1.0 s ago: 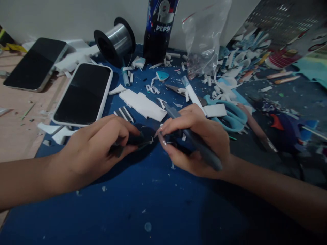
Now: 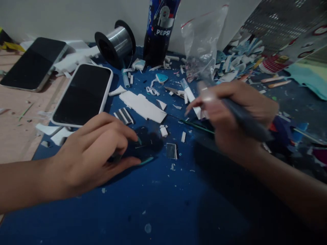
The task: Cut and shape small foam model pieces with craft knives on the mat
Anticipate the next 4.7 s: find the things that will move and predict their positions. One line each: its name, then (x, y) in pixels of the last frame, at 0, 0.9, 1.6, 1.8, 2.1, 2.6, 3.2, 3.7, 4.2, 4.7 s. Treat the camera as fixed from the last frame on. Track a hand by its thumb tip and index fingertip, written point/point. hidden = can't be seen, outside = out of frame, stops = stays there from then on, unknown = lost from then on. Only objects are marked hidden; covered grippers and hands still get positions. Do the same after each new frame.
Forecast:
grey craft knife: (232, 110) (192, 136) (193, 136) (193, 138) (192, 139) (193, 140) (205, 142) (198, 147) (187, 139) (185, 142)
left hand: (139, 149)/(119, 156) (136, 152)/(125, 160) (136, 151)/(122, 150) (135, 149)/(124, 148) (135, 149)/(125, 158) (136, 150)/(124, 157) (138, 159)/(123, 152) (133, 173)/(118, 173) (130, 170)/(114, 177) (127, 168)/(113, 177)
right hand: (197, 99)/(193, 106) (164, 134)/(177, 149) (169, 131)/(183, 148) (165, 135)/(178, 150) (166, 136)/(177, 152) (165, 137)/(187, 153) (173, 139)/(172, 152) (172, 144)/(169, 141) (163, 140)/(175, 151) (160, 145)/(173, 155)

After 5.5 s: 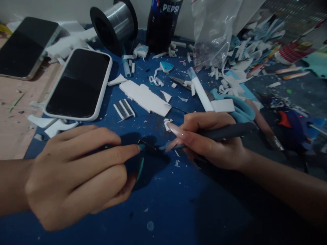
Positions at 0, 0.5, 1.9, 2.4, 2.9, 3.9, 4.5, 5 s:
grey craft knife: (205, 137) (204, 137) (195, 137) (192, 139) (223, 127) (221, 134) hidden hidden
small square dark foam piece with white edges: hidden hidden hidden hidden (189, 157) (179, 149) (135, 131) (129, 146)
left hand: (127, 166)/(114, 175) (129, 165)/(114, 175) (128, 169)/(122, 177) (129, 172)/(118, 178) (139, 170)/(118, 162) (140, 160)/(136, 153) (132, 136)/(98, 127) (136, 149)/(89, 124)
right hand: (171, 132)/(197, 154) (173, 135)/(198, 155) (165, 140)/(179, 150) (168, 145)/(179, 153) (197, 131)/(188, 141) (197, 162)/(213, 152) unknown

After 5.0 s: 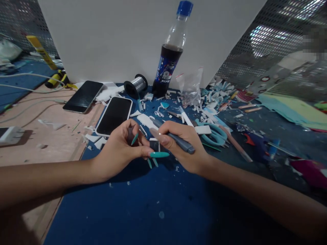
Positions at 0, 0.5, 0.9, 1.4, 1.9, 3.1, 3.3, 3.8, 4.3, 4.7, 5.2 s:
grey craft knife: (174, 137) (174, 141) (191, 117) (188, 137) (188, 151) (188, 150) (188, 148) (188, 150) (187, 150) (187, 148) (189, 152)
small square dark foam piece with white edges: (154, 145) (155, 145) (157, 146) (158, 147) (157, 147) (159, 150) (159, 151) (157, 143) (157, 144) (158, 146) (157, 143)
left hand: (155, 149)/(135, 137) (160, 152)/(137, 138) (158, 150)/(140, 141) (158, 150)/(140, 142) (155, 147)/(136, 141) unknown
right hand: (155, 135)/(165, 146) (156, 144)/(163, 152) (181, 113)/(181, 117) (173, 135)/(168, 139) (170, 155)/(158, 148) (168, 152)/(161, 151) (168, 148)/(166, 151) (169, 152)/(159, 149) (166, 154)/(159, 153) (167, 150)/(160, 151) (166, 155)/(155, 152)

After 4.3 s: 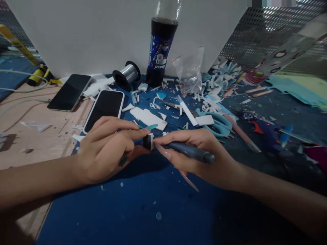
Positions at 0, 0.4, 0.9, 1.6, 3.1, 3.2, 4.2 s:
grey craft knife: (184, 148) (183, 144) (185, 150) (185, 145) (196, 114) (207, 104) (205, 136)
small square dark foam piece with white edges: (148, 142) (149, 145) (148, 141) (149, 146) (153, 153) (154, 157) (161, 150)
left hand: (147, 144)/(130, 155) (148, 146)/(121, 163) (145, 143)/(125, 157) (148, 146)/(132, 156) (148, 152)/(145, 155) (149, 152)/(146, 160) (158, 168)/(145, 173)
right hand: (159, 154)/(151, 152) (161, 149)/(152, 149) (159, 155)/(147, 151) (162, 149)/(155, 150) (177, 117)/(176, 118) (187, 105)/(189, 111) (185, 129)/(193, 139)

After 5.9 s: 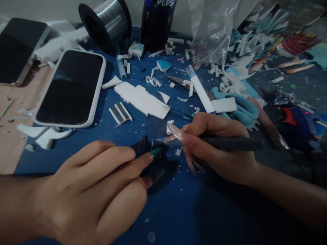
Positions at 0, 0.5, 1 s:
grey craft knife: (209, 143) (209, 142) (222, 141)
right hand: (174, 135)/(202, 152) (175, 134)/(202, 151) (182, 130)/(209, 150)

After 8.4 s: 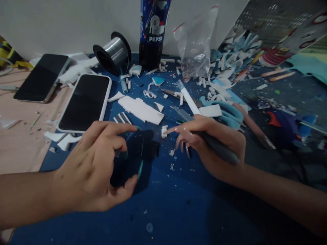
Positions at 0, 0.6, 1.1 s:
grey craft knife: (205, 136) (186, 139) (187, 137)
right hand: (184, 134)/(177, 137) (165, 158)/(175, 145) (166, 155)/(176, 144)

